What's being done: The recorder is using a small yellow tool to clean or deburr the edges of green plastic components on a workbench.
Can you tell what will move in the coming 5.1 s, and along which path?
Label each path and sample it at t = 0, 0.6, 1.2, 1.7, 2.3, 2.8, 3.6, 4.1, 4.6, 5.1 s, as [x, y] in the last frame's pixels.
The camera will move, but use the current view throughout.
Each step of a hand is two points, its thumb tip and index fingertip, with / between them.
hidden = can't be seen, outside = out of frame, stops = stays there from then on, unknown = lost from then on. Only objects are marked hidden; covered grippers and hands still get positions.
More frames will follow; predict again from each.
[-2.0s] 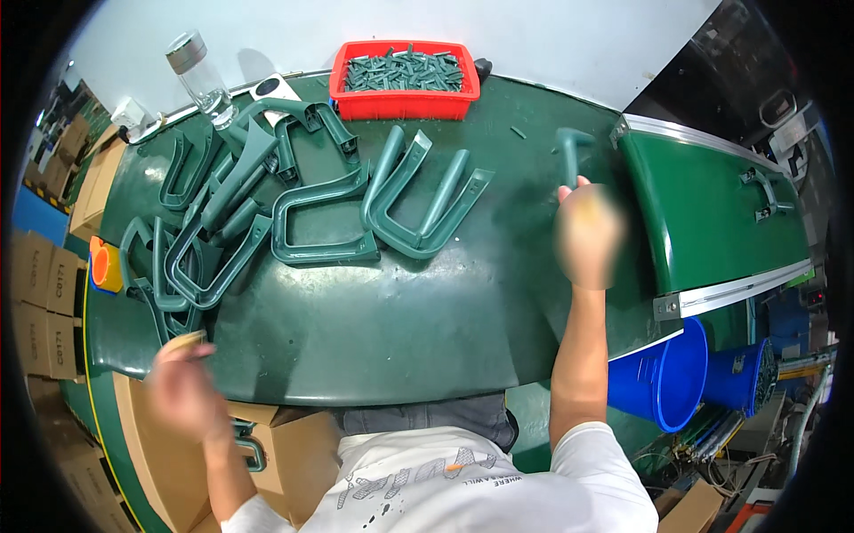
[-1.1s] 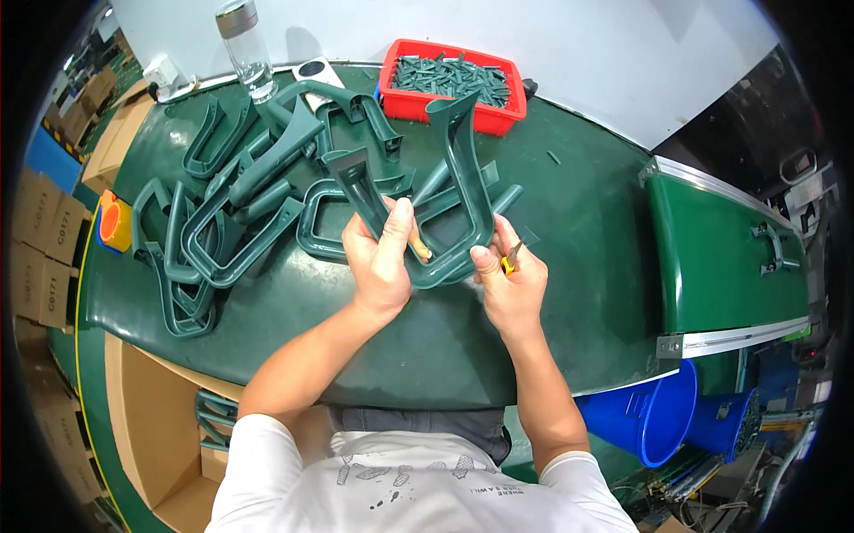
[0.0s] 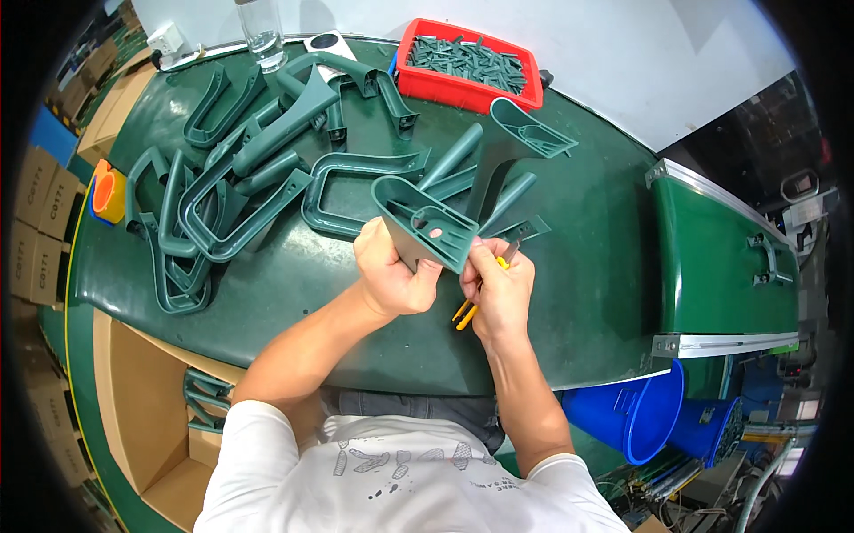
yellow utility knife: [488, 282] [552, 184] [500, 253] [487, 231] [495, 231] [493, 252] [490, 250] [491, 232] [490, 261] [497, 253]
green U-shaped plastic handle: [470, 200] [427, 189] [402, 171] [398, 133] [394, 132] [369, 140] [376, 144] [419, 188] [394, 158] [381, 144]
left hand: [430, 226]/[429, 242] [393, 170]/[400, 188] [428, 191]/[429, 159] [447, 221]/[441, 196] [448, 235]/[445, 202] [438, 244]/[433, 202] [440, 248]/[436, 208] [466, 296]/[471, 259] [454, 269]/[453, 232] [445, 249]/[439, 205]
right hand: [469, 238]/[464, 253] [524, 148]/[530, 137] [471, 229]/[461, 226] [479, 232]/[487, 225] [489, 232]/[494, 228] [484, 253]/[483, 252] [479, 251]/[482, 247] [491, 230]/[490, 226] [494, 253]/[485, 284] [454, 306]/[468, 311]

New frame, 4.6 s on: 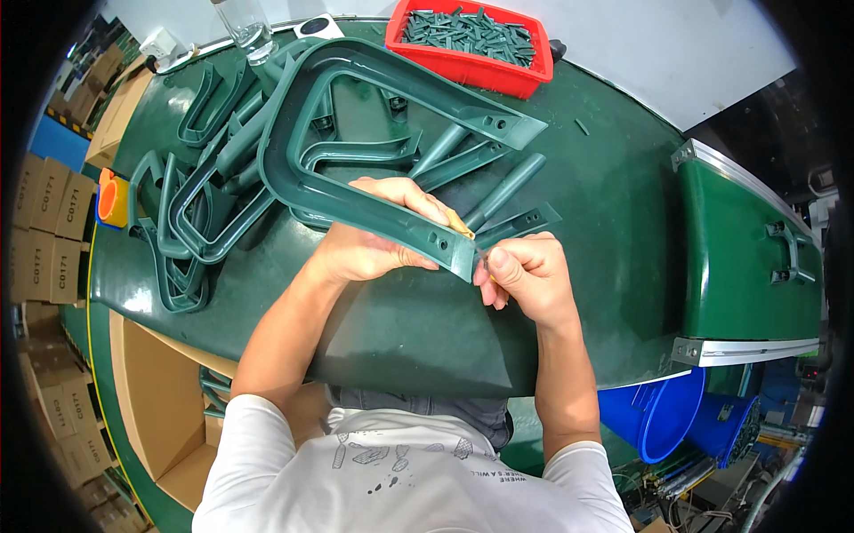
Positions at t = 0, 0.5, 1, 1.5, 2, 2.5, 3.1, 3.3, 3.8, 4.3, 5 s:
yellow utility knife: [486, 259] [494, 250] [503, 241] [505, 241] [511, 237] [540, 197] [532, 196] [553, 190] [557, 258] stops
green U-shaped plastic handle: [371, 147] [357, 133] [363, 136] [365, 137] [376, 144] [390, 156] [387, 160] [395, 168] stops
left hand: [441, 270]/[440, 228] [431, 247]/[424, 197] [434, 237]/[425, 194] [435, 239]/[428, 197] [436, 242]/[433, 201] [433, 287]/[440, 232] [435, 303]/[446, 245] [437, 322]/[452, 265] [429, 317]/[445, 260] stops
right hand: [488, 251]/[482, 283] [444, 309]/[464, 312] [483, 247]/[497, 228] [481, 246]/[498, 229] [493, 234]/[515, 221] [539, 199]/[540, 198] [529, 199]/[534, 198] [555, 189]/[559, 191] [576, 197]/[543, 225] unknown

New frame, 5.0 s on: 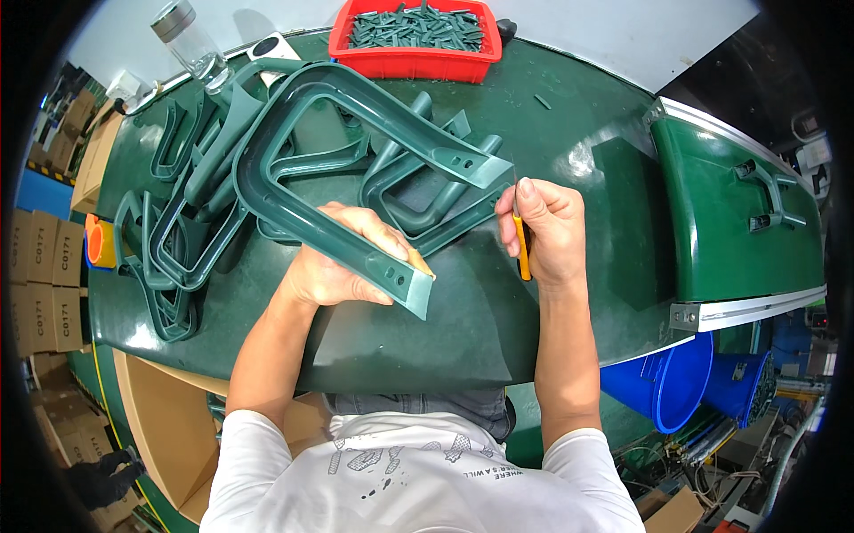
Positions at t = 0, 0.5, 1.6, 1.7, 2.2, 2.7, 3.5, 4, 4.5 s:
yellow utility knife: [520, 237] [524, 225] [602, 192] [603, 190] [590, 201] [552, 186] [478, 212] [447, 212] [460, 223]
green U-shaped plastic handle: [347, 171] [315, 152] [239, 453] [239, 453] [231, 432] [222, 447] stops
green U-shaped plastic handle: [426, 193] [426, 193] [426, 193] [426, 193] [426, 193] [426, 193] [357, 179] [339, 195] [366, 198]
left hand: [394, 312]/[401, 255] [383, 272]/[382, 216] [261, 449]/[264, 453] [263, 446]/[266, 450] [248, 431]/[247, 439] [158, 414]/[151, 408] [301, 146]/[323, 159] [279, 182]/[299, 203] [330, 222]/[323, 214]
right hand: [524, 180]/[500, 211] [544, 169]/[515, 187] [628, 160]/[611, 153] [629, 160]/[612, 153] [591, 172]/[593, 149] [518, 163]/[535, 163] [438, 203]/[453, 160] [402, 214]/[420, 171] [426, 194]/[429, 184]

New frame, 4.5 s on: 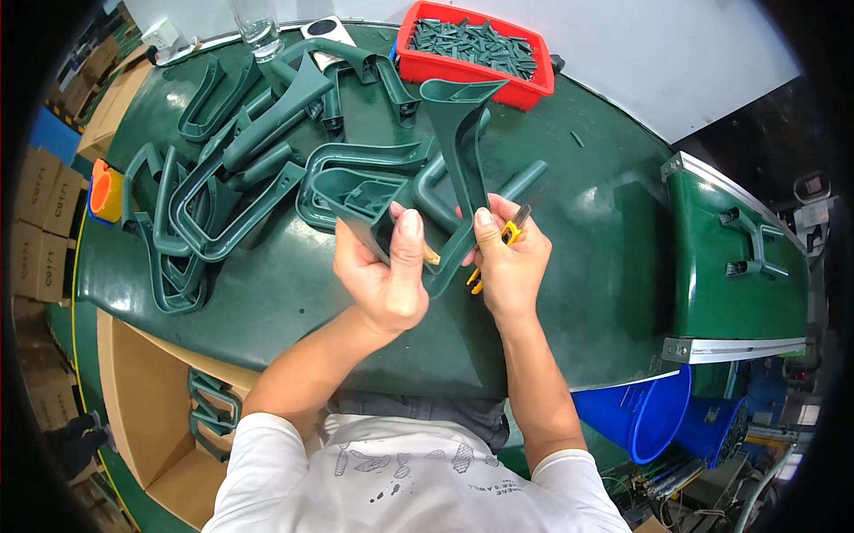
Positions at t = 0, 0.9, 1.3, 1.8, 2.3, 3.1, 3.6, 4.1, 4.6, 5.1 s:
yellow utility knife: [504, 240] [642, 159] [509, 237] [497, 205] [483, 228] [478, 231] [483, 227] [501, 231] [487, 249] [489, 249]
green U-shaped plastic handle: [420, 200] [408, 188] [439, 183] [366, 115] [389, 129] [393, 129] [399, 133] [366, 127] [346, 144] [360, 151]
left hand: [402, 216]/[396, 207] [360, 168]/[374, 166] [388, 176]/[385, 139] [433, 210]/[425, 169] [437, 225]/[434, 199] [430, 228]/[427, 196] [439, 228]/[437, 209] [434, 237]/[433, 199] [425, 249]/[418, 202] [432, 264]/[424, 214]
right hand: [480, 207]/[479, 198] [651, 92]/[657, 75] [476, 210]/[466, 204] [491, 215]/[496, 197] [482, 234]/[492, 226] [481, 232]/[491, 230] [481, 233]/[492, 228] [490, 240]/[496, 232] [481, 256]/[484, 252] [482, 252]/[488, 248]

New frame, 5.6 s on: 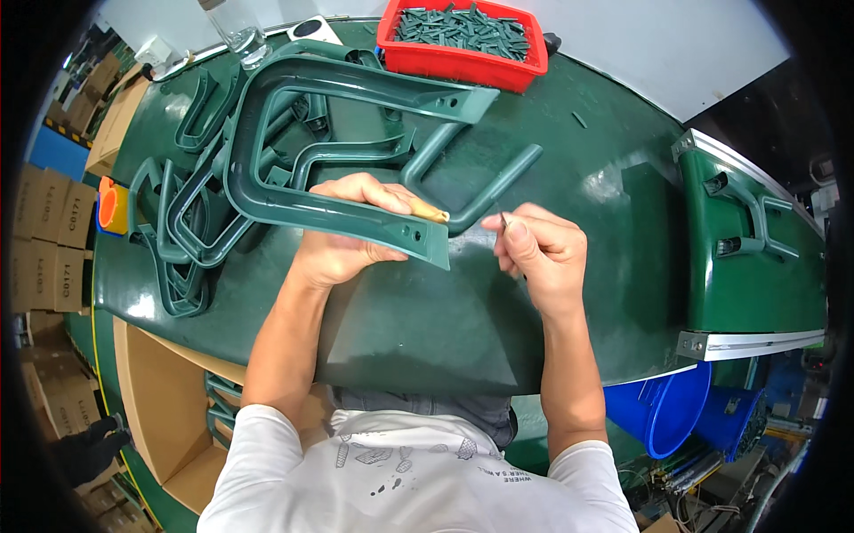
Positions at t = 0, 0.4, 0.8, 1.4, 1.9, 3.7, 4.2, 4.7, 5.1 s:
yellow utility knife: [506, 227] [468, 270] [495, 237] [533, 192] [553, 187] [566, 233] [571, 214] stops
green U-shaped plastic handle: [336, 149] [340, 147] [329, 142] [387, 172] [393, 181] [452, 175] [429, 197] [432, 198] [457, 197]
left hand: [410, 263]/[404, 212] [411, 266]/[404, 215] [400, 238]/[391, 181] [430, 298]/[429, 239] [425, 309]/[430, 251] [462, 289]/[465, 255] [466, 277]/[459, 248] [464, 276]/[455, 251] [423, 298]/[425, 270]
right hand: [506, 221]/[490, 232] [468, 264]/[474, 290] [444, 292]/[446, 290] [526, 195]/[530, 190] [542, 185]/[549, 183] [600, 180]/[577, 194] [603, 168]/[581, 175] stops

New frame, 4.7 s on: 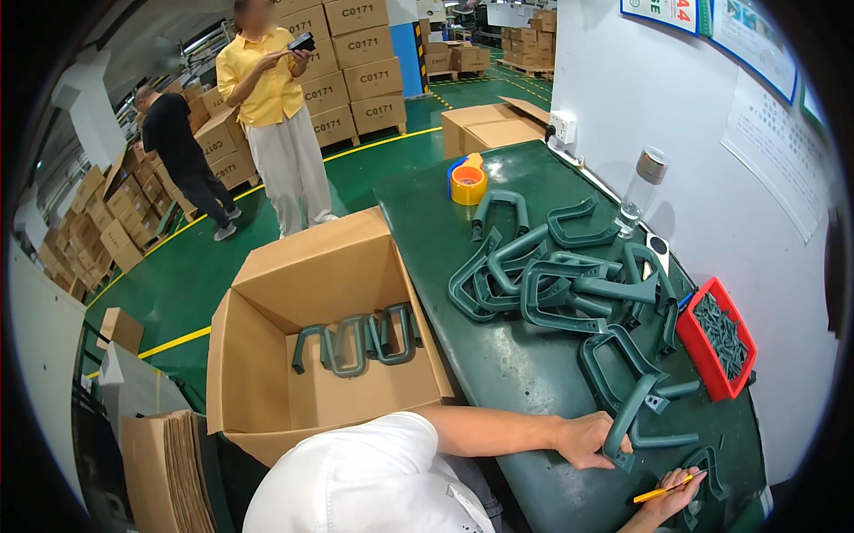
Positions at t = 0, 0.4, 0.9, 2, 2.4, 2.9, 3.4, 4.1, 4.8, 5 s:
yellow utility knife: [666, 489] [670, 488] [674, 491] [675, 496] [663, 504] [659, 493] [690, 481] [672, 448] [693, 438] [692, 437]
green U-shaped plastic handle: [631, 416] [650, 425] [311, 295] [305, 370] [310, 357] [314, 365] stops
green U-shaped plastic handle: [702, 482] [702, 482] [702, 482] [702, 482] [702, 482] [702, 482] [751, 451] [712, 282] [715, 296] [711, 301]
left hand: [606, 467]/[621, 450] [589, 456]/[612, 444] [337, 329]/[331, 323] [282, 356]/[286, 350] [303, 343]/[308, 329] [343, 286]/[355, 279] [570, 345]/[584, 356] [699, 342]/[697, 349] [697, 346]/[695, 337] [696, 336]/[692, 343]
right hand: [704, 474]/[692, 469] [706, 471]/[693, 469] [710, 475]/[697, 474] [711, 474]/[698, 470] [701, 479]/[693, 476] [683, 465]/[679, 468] [685, 473]/[689, 480] [663, 428]/[687, 401] [690, 405]/[720, 389] [689, 406]/[719, 388]

